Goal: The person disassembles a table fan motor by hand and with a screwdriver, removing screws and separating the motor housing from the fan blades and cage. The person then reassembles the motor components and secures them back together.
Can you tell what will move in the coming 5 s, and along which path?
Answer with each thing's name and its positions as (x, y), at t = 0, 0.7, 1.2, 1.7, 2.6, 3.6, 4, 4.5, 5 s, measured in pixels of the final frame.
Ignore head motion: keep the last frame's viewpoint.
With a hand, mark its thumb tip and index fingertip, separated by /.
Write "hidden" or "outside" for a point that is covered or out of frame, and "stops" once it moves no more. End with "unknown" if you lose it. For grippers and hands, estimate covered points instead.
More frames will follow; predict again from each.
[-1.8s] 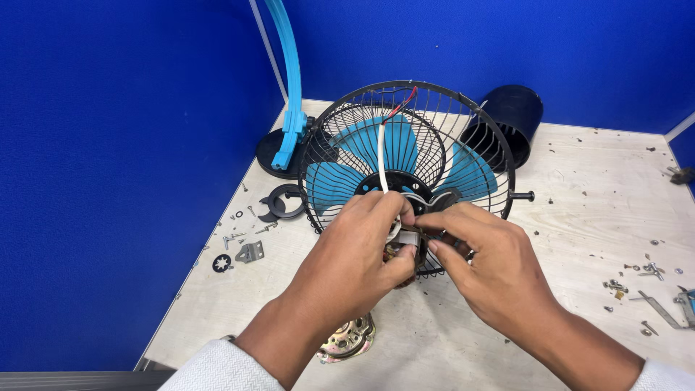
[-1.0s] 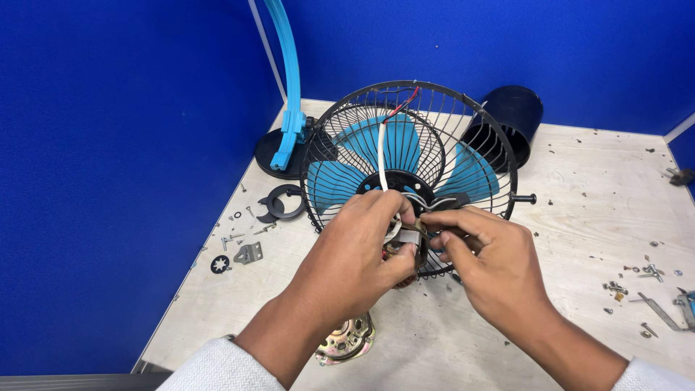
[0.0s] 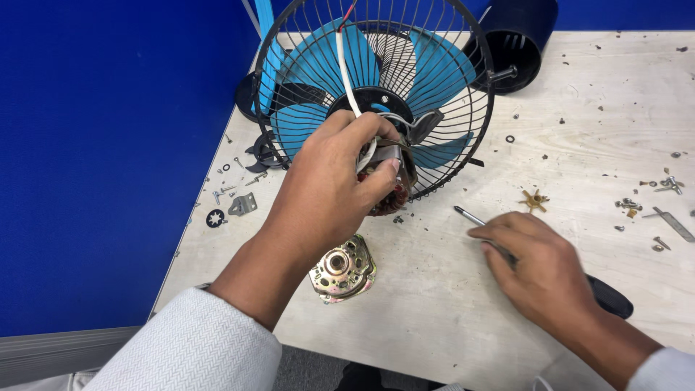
fan head with black cage, blue blades and motor: (375, 100) (365, 98) (373, 96) (364, 101) (351, 93) (360, 93) stops
small metal screw: hidden hidden (403, 138) (429, 115) (402, 119) (404, 145) (399, 147) (390, 139) (395, 141)
left hand: (393, 164)/(392, 141) (393, 166)/(387, 144) (398, 178)/(380, 146) (396, 177)/(376, 140) (402, 163)/(369, 116) (403, 169)/(376, 113) (400, 176)/(375, 111) (392, 160)/(368, 92) (392, 161)/(366, 75)
right hand: (482, 248)/(471, 236) (417, 229)/(423, 224) (406, 137)/(405, 133) (439, 111)/(431, 114) (409, 114)/(414, 114) (408, 145)/(403, 138) (408, 145)/(405, 141) (391, 136)/(398, 142) (403, 164)/(397, 142)

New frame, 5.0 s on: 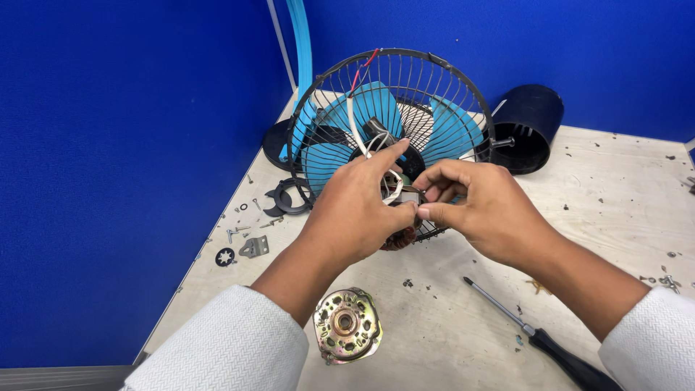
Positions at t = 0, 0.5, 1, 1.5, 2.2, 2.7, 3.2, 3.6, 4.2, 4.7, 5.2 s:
fan head with black cage, blue blades and motor: (392, 147) (400, 148) (405, 146) stops
left hand: (415, 209)/(401, 135) (407, 215)/(406, 136) (406, 220)/(408, 139) (409, 219)/(409, 138) (411, 219)/(415, 158) (409, 219)/(408, 160) (407, 219)/(410, 160) (407, 217)/(408, 156) (407, 224)/(412, 161) (407, 222)/(413, 159) (409, 218)/(413, 162)
right hand: (423, 213)/(420, 194) (430, 197)/(422, 193) (423, 199)/(419, 186) (427, 197)/(425, 192) (420, 193)/(426, 198) (420, 199)/(416, 189) (421, 203)/(415, 189) (414, 196)/(419, 196) (415, 196)/(420, 206) (416, 197)/(416, 202) (424, 203)/(418, 190)

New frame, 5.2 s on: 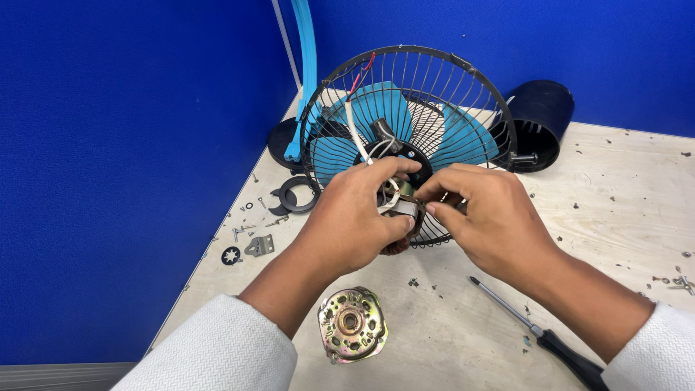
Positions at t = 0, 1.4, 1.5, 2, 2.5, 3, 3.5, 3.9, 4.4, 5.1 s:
left hand: (410, 223)/(414, 166) (409, 224)/(407, 197) (411, 221)/(406, 186) (411, 221)/(405, 179) (410, 223)/(407, 172) (410, 221)/(407, 185) (414, 225)/(409, 187) (411, 228)/(407, 189) (410, 226)/(403, 196) (407, 227)/(408, 195)
right hand: (425, 208)/(419, 195) (442, 206)/(427, 186) (441, 207)/(426, 186) (446, 213)/(420, 194) (456, 210)/(419, 191) (437, 211)/(428, 194) (425, 199)/(426, 193) (422, 202)/(426, 198) stops

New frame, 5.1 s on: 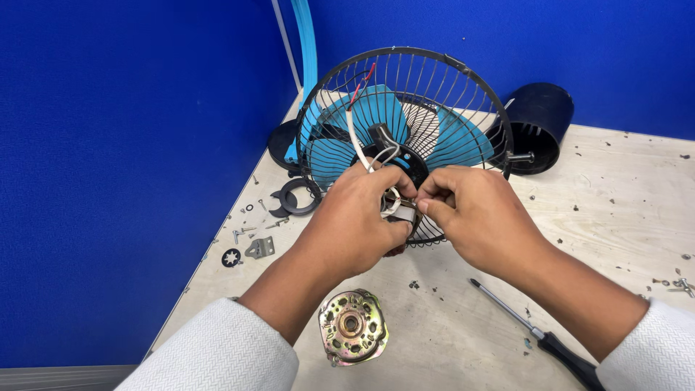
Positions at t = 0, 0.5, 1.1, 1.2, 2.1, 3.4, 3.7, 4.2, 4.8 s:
fan head with black cage, blue blades and motor: (403, 148) (401, 147) (403, 146) (403, 145) (381, 138) (419, 152) (419, 152) (418, 148) (409, 144)
small metal screw: (415, 202) (413, 204) (413, 205) (414, 204) (555, 267) (438, 202) (432, 205) hidden hidden
left hand: (406, 229)/(407, 197) (405, 231)/(406, 199) (403, 235)/(406, 200) (404, 234)/(407, 200) (401, 221)/(400, 193) (430, 237)/(422, 195) (432, 237)/(423, 192) (430, 236)/(425, 199) (431, 220)/(427, 190)
right hand: (420, 205)/(424, 205) (418, 205)/(424, 211) (418, 203)/(421, 203) (418, 203)/(421, 203) (564, 275)/(561, 266) (440, 203)/(439, 206) (436, 204)/(436, 197) (443, 207)/(437, 195) (452, 206)/(437, 181)

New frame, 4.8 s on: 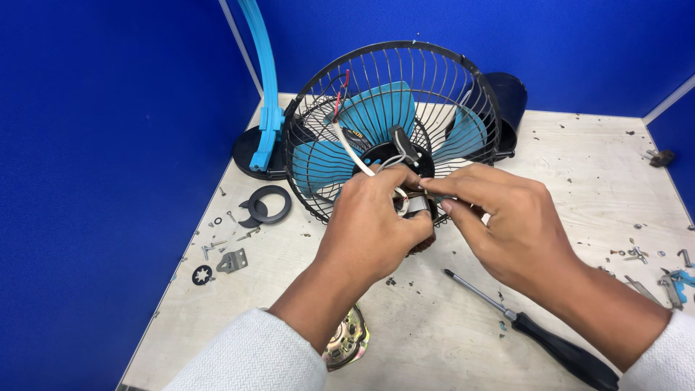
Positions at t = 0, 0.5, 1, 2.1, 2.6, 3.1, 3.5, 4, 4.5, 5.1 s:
fan head with black cage, blue blades and motor: (393, 143) (393, 143) (394, 143) (402, 146) (401, 145) (396, 144) (390, 142) (384, 141) stops
left hand: (424, 218)/(415, 188) (425, 219)/(419, 192) (425, 222)/(417, 191) (432, 231)/(419, 194) (433, 223)/(417, 187) (432, 227)/(414, 192) (426, 220)/(414, 191) (428, 219)/(411, 187) (427, 203)/(412, 176) (415, 197)/(411, 177)
right hand: (444, 202)/(425, 178) (441, 198)/(430, 187) (433, 195)/(431, 199) (424, 191)/(435, 207) (431, 191)/(429, 202) (433, 188)/(425, 195) (440, 202)/(423, 186) (435, 220)/(430, 187) (427, 206)/(430, 183) (428, 207)/(428, 187)

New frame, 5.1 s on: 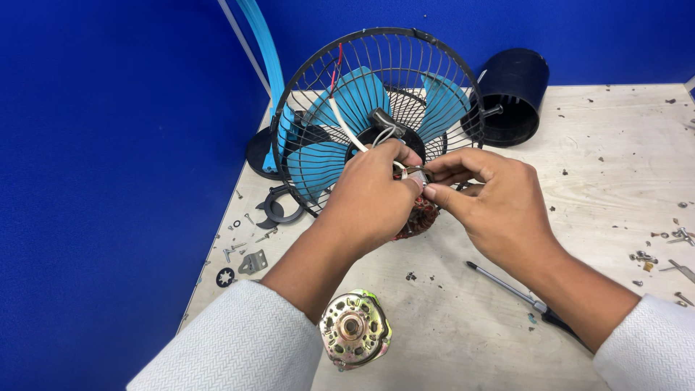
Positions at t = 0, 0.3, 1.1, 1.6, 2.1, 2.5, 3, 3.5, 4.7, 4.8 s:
fan head with black cage, blue blades and motor: (378, 130) (370, 130) (364, 135) (359, 135) (358, 133) (359, 133) (358, 137) stops
black-handled screwdriver: (540, 307) (540, 307) (540, 307) (540, 307) (549, 314) (513, 266) (506, 259) (503, 256) (506, 259) (506, 251)
left hand: (415, 181)/(410, 162) (412, 184)/(409, 162) (422, 189)/(412, 166) (419, 170)/(407, 156) (419, 167)/(408, 156) (419, 165)/(407, 155) (415, 163)/(407, 154) (417, 160)/(407, 152) (416, 165)/(408, 157) (415, 166)/(409, 157)
right hand: (429, 190)/(428, 170) (431, 188)/(427, 165) (430, 195)/(430, 173) (513, 208)/(508, 196) (563, 343)/(562, 320) (530, 301)/(529, 252) (514, 299)/(520, 252) (514, 301)/(516, 256) (501, 282)/(508, 277) (527, 291)/(551, 297)

